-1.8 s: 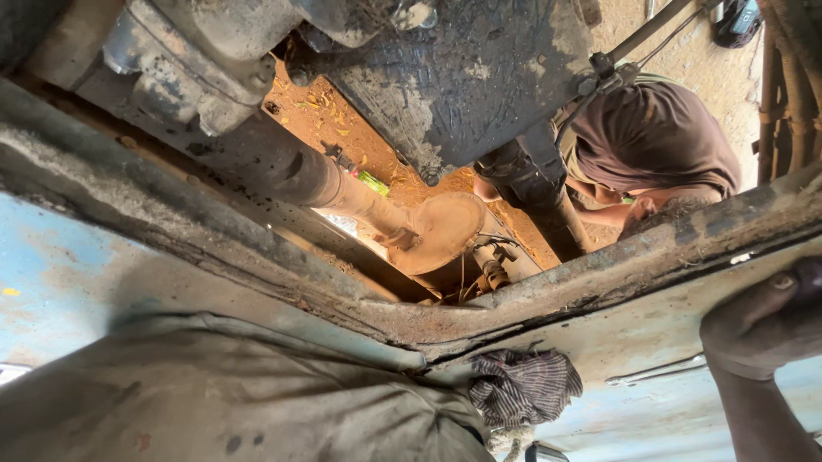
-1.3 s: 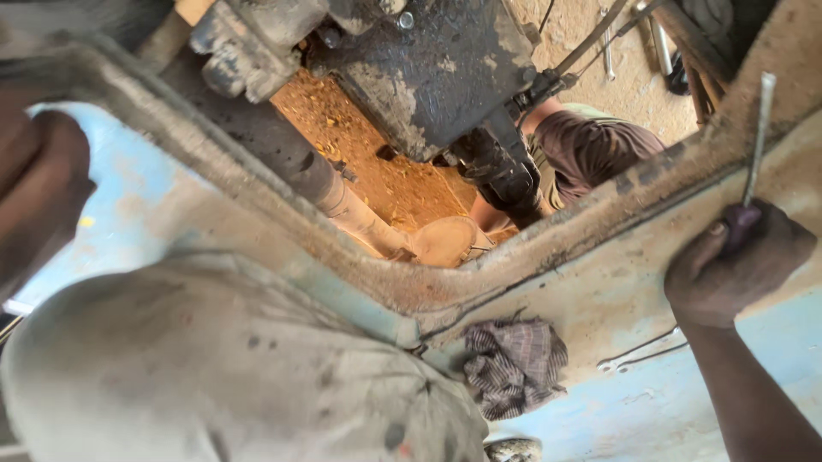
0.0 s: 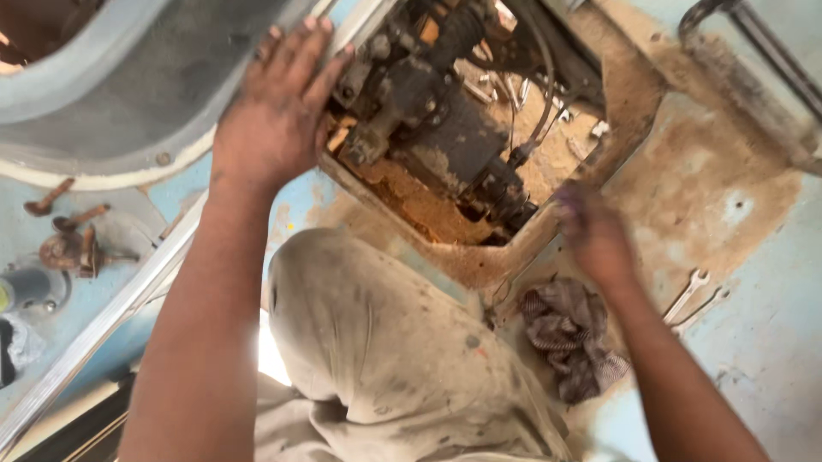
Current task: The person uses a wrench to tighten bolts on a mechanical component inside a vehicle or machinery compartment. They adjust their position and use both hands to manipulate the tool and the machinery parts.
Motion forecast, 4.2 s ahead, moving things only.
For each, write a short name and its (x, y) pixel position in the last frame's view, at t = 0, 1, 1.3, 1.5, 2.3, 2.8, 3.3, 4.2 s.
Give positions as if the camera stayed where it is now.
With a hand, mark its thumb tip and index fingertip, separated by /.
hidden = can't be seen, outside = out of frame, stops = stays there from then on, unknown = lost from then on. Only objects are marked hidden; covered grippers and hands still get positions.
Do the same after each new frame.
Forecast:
purple-handled flathead screwdriver: (563, 195) (445, 160) (471, 130) (477, 102) (475, 102) (454, 132) (433, 164) (411, 149)
left hand: (327, 107)/(345, 37) (291, 75)/(298, 12) (289, 73)/(301, 7) (298, 69)/(300, 5) (287, 71)/(300, 15) (289, 70)/(300, 23) (284, 78)/(295, 48) (286, 91)/(281, 95)
right hand: (564, 206)/(567, 176) (461, 168)/(455, 161) (495, 159)/(477, 146) (514, 116)/(500, 105) (499, 117)/(489, 96) (438, 159)/(425, 134) (457, 186)/(444, 159) (435, 186)/(423, 153)

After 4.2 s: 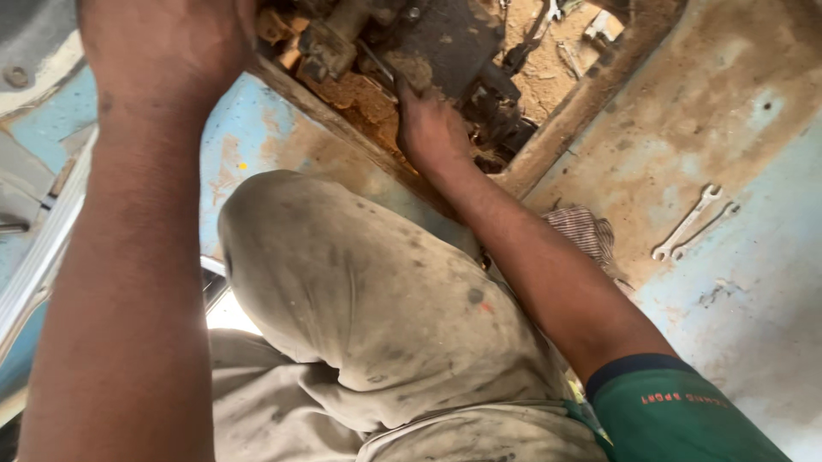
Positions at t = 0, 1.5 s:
right hand: (426, 123)/(410, 83) (392, 68)/(380, 51)

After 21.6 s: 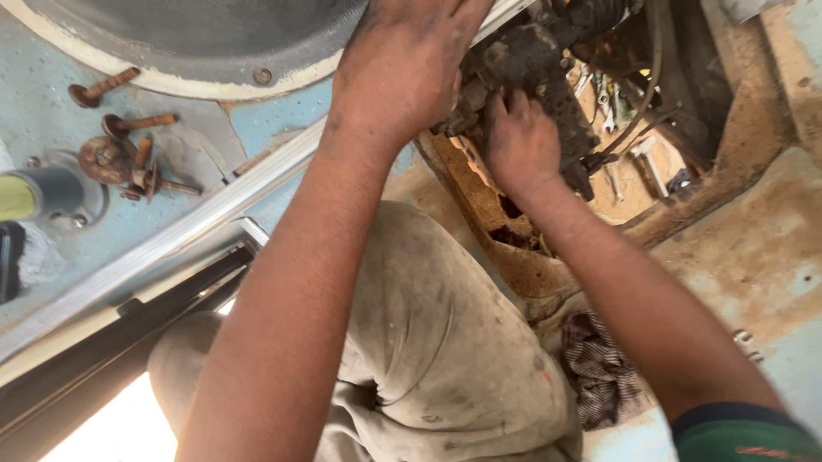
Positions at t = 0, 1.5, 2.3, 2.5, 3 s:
purple-handled flathead screwdriver: hidden (769, 274) (643, 264) (641, 267) (630, 190)
left hand: (436, 47)/outside (440, 62)/outside (457, 56)/outside (490, 62)/outside (518, 52)/outside
right hand: (505, 120)/(503, 87) (747, 312)/(785, 283) (626, 305)/(637, 279) (625, 306)/(632, 282) (627, 233)/(646, 202)

